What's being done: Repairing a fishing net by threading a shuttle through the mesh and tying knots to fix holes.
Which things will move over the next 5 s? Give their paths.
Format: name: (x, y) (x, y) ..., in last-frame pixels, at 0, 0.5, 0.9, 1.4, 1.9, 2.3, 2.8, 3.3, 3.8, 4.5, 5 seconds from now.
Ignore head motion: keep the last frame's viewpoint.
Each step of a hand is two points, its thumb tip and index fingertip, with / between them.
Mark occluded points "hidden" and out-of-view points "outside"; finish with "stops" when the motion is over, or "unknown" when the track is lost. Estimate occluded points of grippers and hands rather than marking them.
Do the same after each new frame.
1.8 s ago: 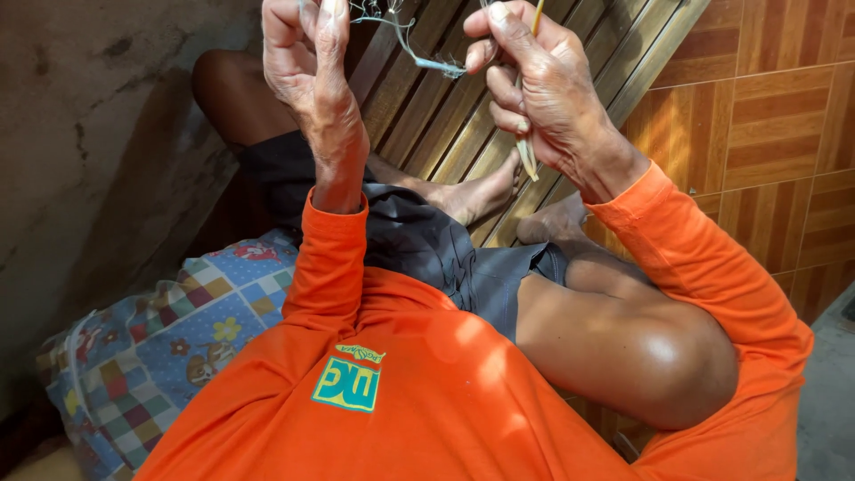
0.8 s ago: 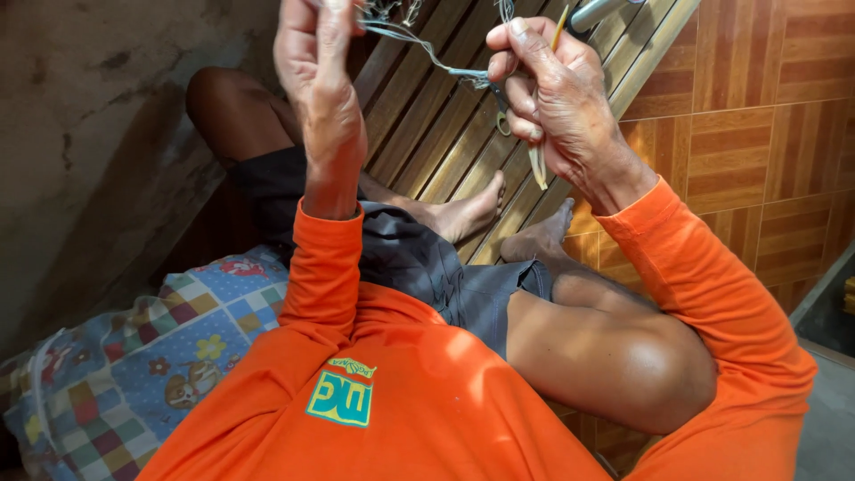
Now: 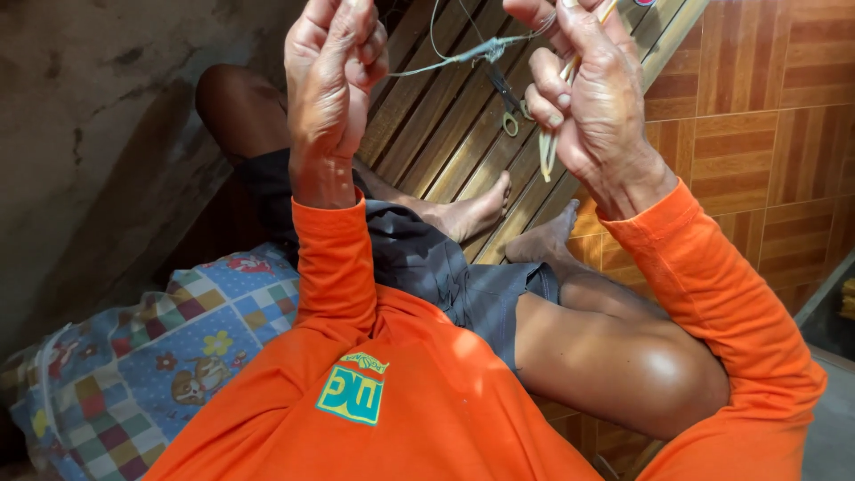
yellow netting shuttle: (566, 75) (550, 90) (561, 78) (618, 58) (626, 60) (633, 55) (638, 62) (645, 65) (621, 71) stops
pale blue fishing net: (448, 47) (474, 74) (440, 30) (427, 21) (421, 17) (418, 19) (432, 18) (422, 13) (416, 10) stops
left hand: (358, 9)/(364, 3) outside/(426, 37) (360, 1)/outside (312, 5)/outside (299, 6)/(330, 1) (316, 14)/(341, 10) (401, 31)/(403, 8) (426, 51)/(422, 38) (413, 41)/(409, 36) (421, 63)/(411, 51) (424, 58)/(418, 35)
right hand: (571, 11)/outside (546, 30)/(531, 19) (579, 4)/(544, 9) outside outside/(662, 8) outside/(678, 11) outside/(677, 16) outside/(674, 17) outside/(629, 23) outside/(620, 27) (615, 1)/(599, 16)

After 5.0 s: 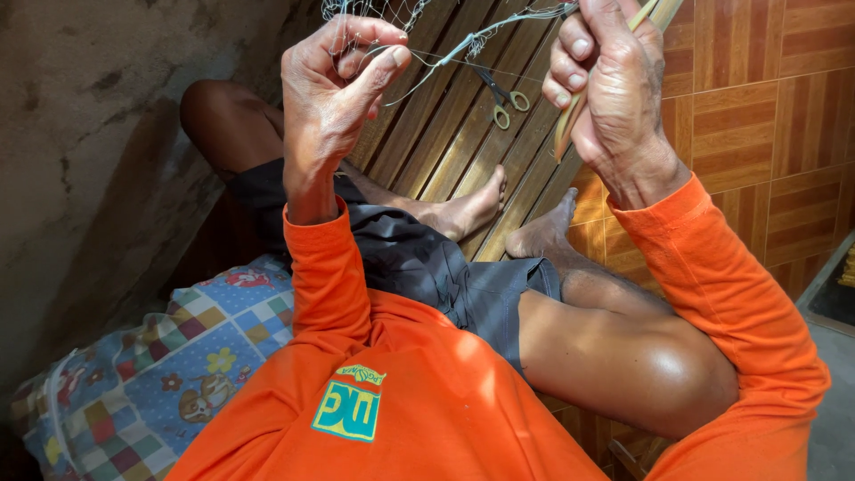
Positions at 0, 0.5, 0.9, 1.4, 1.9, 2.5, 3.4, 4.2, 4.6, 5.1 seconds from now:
yellow netting shuttle: (601, 67) (579, 69) (502, 81) (508, 99) (500, 102) (507, 98) hidden (539, 90) (452, 32) (473, 77)
pale blue fishing net: (387, 13) (376, 18) (382, 23) (392, 31) (388, 29) (376, 25) (363, 24) (343, 20) (356, 23) (369, 20)
left hand: (403, 59)/(396, 36) (408, 72)/(402, 70) (412, 90)/(404, 87) (412, 85)/(404, 81) (403, 84)/(396, 77) (406, 82)/(397, 75) (395, 80)/(386, 72) (365, 71)/(358, 65) (376, 89)/(370, 82) (385, 98)/(379, 91)
right hand: outside/(581, 8) (539, 20)/outside (432, 68)/(410, 51) (442, 84)/(443, 88) (433, 86)/(437, 87) (429, 82)/(430, 72) (517, 28)/outside (546, 11)/outside (456, 52)/(429, 11) (420, 55)/(413, 58)

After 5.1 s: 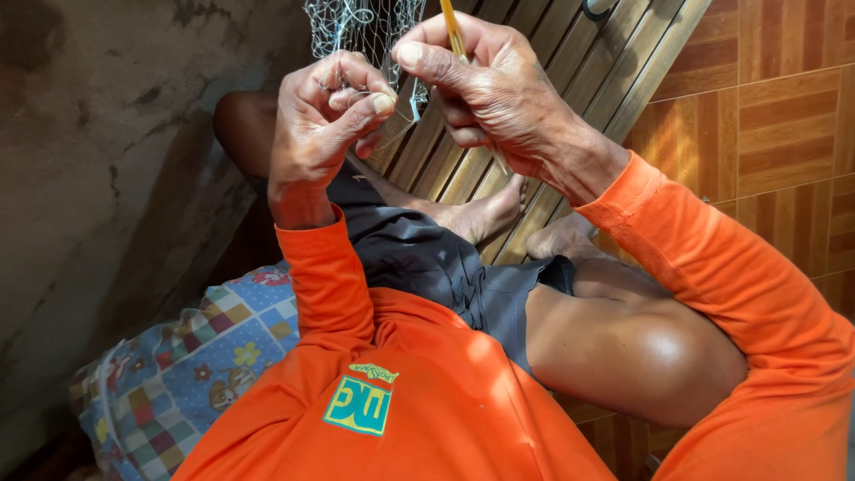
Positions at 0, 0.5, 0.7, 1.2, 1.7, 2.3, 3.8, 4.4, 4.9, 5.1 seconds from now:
yellow netting shuttle: (470, 77) (475, 84) (474, 83) (466, 85) (464, 97) (494, 77) (524, 39) (532, 56) (506, 80) (490, 92)
pale blue fishing net: (366, 27) (374, 21) (370, 22) (366, 22) (370, 22) (351, 22) (399, 35) (422, 35) (438, 39) (433, 36)
left hand: (387, 102)/(381, 95) (388, 91)/(379, 83) (386, 91)/(378, 83) (391, 98)/(380, 90) (390, 90)/(382, 80) (373, 93)/(373, 83) (415, 96)/(413, 92) (427, 96)/(430, 94) (440, 109)/(450, 102) (432, 105)/(440, 99)
right hand: (414, 59)/(411, 62) (428, 76)/(429, 80) (426, 80)/(425, 71) (412, 86)/(414, 89) (417, 96)/(418, 92) (482, 21)/(460, 19) (478, 61)/(461, 49) (472, 88)/(464, 72) (438, 137)/(452, 105) (452, 109)/(431, 102)

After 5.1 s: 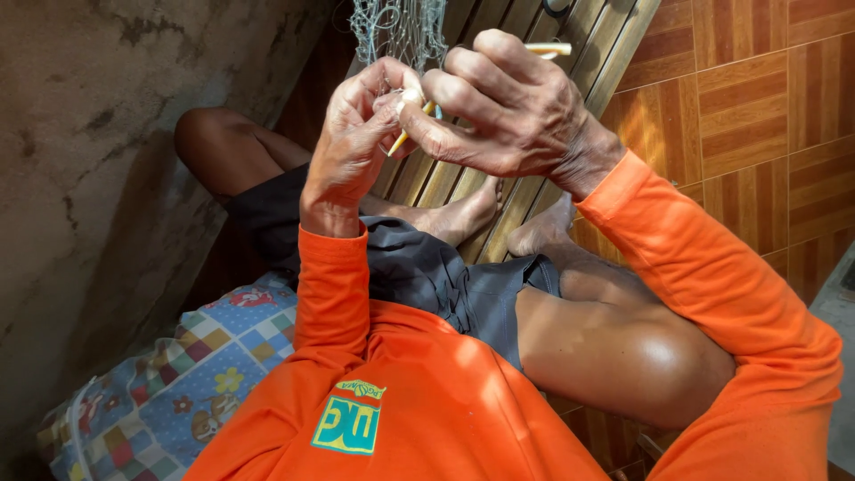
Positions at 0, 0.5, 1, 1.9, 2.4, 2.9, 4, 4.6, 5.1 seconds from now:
yellow netting shuttle: (461, 83) (430, 165) (470, 93) (472, 89) (448, 69) (437, 97) (509, 43) (464, 73) (471, 44)
pale blue fishing net: (398, 29) (346, 27) (332, 18) (335, 19) (342, 18) (357, 18) (324, 23) (313, 25) (326, 18)
left hand: (403, 100)/(411, 94) (362, 75)/(364, 72) (328, 61)/(345, 45) (328, 59)/(347, 29) (335, 56)/(358, 30) (347, 62)/(372, 35) (282, 64)/(299, 22) (268, 72)/(283, 20) (299, 65)/(332, 27)
right hand: (424, 103)/(402, 97) (412, 207)/(417, 214) (425, 119)/(388, 92) (436, 99)/(405, 78) (408, 83)/(386, 58) (396, 140)/(376, 80) (558, 10)/(495, 5) (466, 64)/(426, 73) (423, 45)/(419, 44)

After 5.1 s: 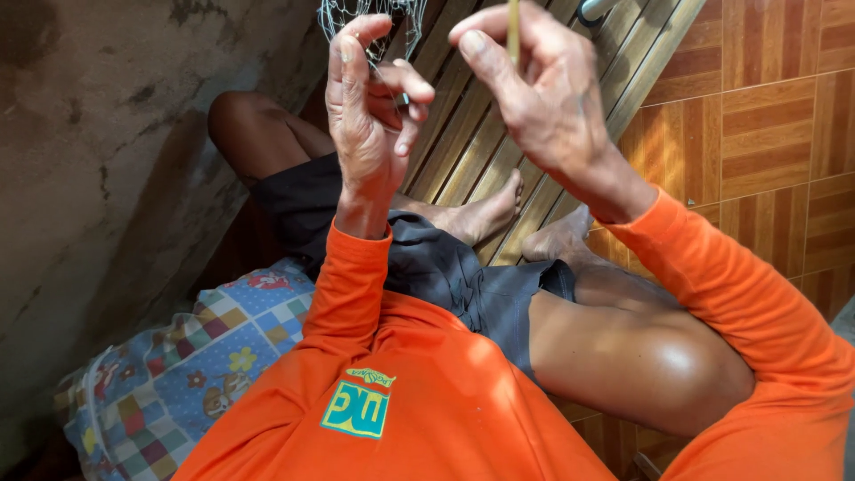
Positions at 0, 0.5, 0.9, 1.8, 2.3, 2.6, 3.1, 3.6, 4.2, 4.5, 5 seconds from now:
yellow netting shuttle: (514, 47) (523, 34) (531, 53) (520, 57) (508, 62) (508, 62) (512, 75) (498, 60) (471, 57) (473, 60) (477, 65)
pale blue fishing net: (373, 12) (410, 12) (422, 21) (410, 20) (426, 32) (437, 34) (423, 35) (425, 36) (423, 69) (432, 75) (438, 84)
left hand: (342, 55)/(377, 21) (379, 59)/(416, 34) (380, 54)/(384, 17) (380, 59)/(386, 51) (372, 62)/(385, 49) (373, 61)/(379, 48) (365, 64)/(371, 54) (386, 61)/(380, 43) (398, 59)/(374, 19) (403, 65)/(396, 45) (412, 64)/(400, 30)
right hand: (468, 43)/(462, 43) (483, 13)/(464, 26) (484, 42)/(475, 53) (482, 54)/(467, 67) (489, 55)/(470, 91) (487, 60)/(473, 88) (525, 61)/(486, 82) (499, 77)/(469, 44) (511, 78)/(471, 34) (508, 73)/(472, 36) (515, 67)/(465, 38)

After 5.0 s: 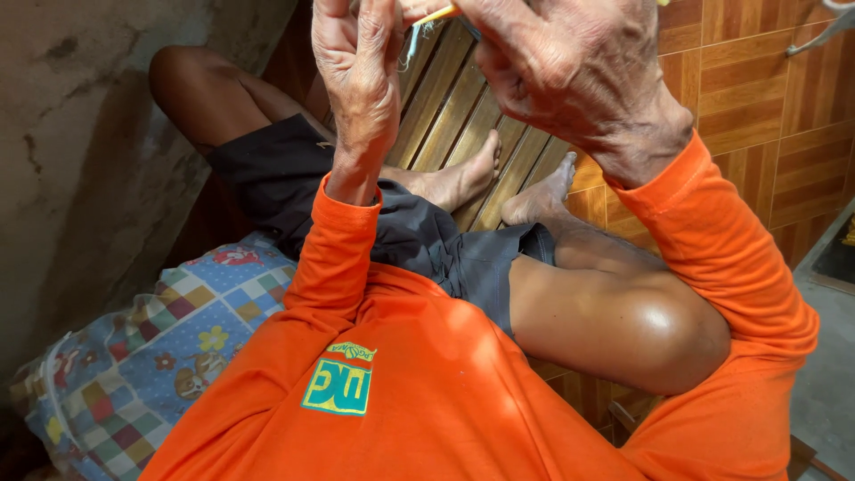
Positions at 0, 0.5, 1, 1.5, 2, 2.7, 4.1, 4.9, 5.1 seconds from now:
yellow netting shuttle: (461, 9) (439, 32) (418, 136) (501, 43) (467, 74) (482, 77) (452, 109) (464, 69) (471, 56)
pale blue fishing net: (415, 35) (401, 1) (360, 2) (369, 5) (380, 8) (390, 5) outside outside outside
left hand: (386, 10)/outside (371, 6)/outside (317, 17)/outside (318, 13)/outside outside outside outside outside outside
right hand: (502, 12)/outside (404, 39)/(390, 45) (406, 177)/(405, 202) outside outside (477, 3)/outside (430, 55)/outside outside outside

